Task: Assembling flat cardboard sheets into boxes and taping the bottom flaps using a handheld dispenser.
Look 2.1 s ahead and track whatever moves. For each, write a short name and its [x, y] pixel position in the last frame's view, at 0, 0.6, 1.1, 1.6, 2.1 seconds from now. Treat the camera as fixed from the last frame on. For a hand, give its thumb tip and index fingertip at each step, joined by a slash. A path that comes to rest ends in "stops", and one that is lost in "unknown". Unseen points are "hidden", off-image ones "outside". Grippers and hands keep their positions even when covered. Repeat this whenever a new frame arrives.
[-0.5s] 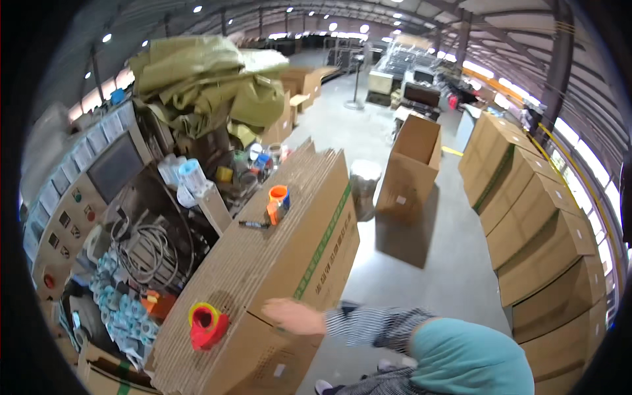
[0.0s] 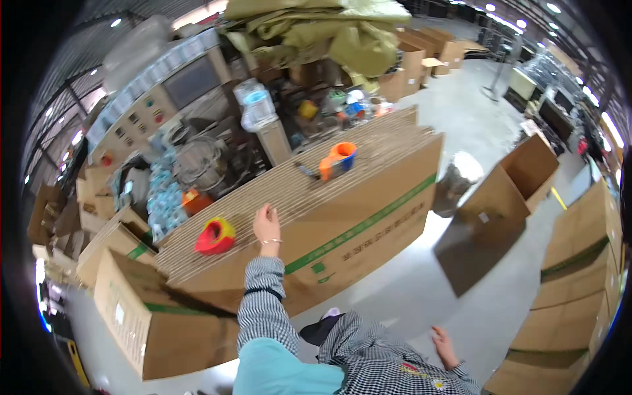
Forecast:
small dark handheld tool: hidden [464, 299] [543, 267] [585, 220] [591, 178]
left hand: [275, 212]/[268, 204] [328, 164]/[316, 171] [444, 161]/[433, 166] [561, 166]/[560, 167] [592, 178]/[591, 176]
right hand: [431, 336]/[431, 330] [461, 295]/[454, 297] [542, 264]/[538, 265] [585, 218]/[582, 218] [591, 178]/[588, 178]

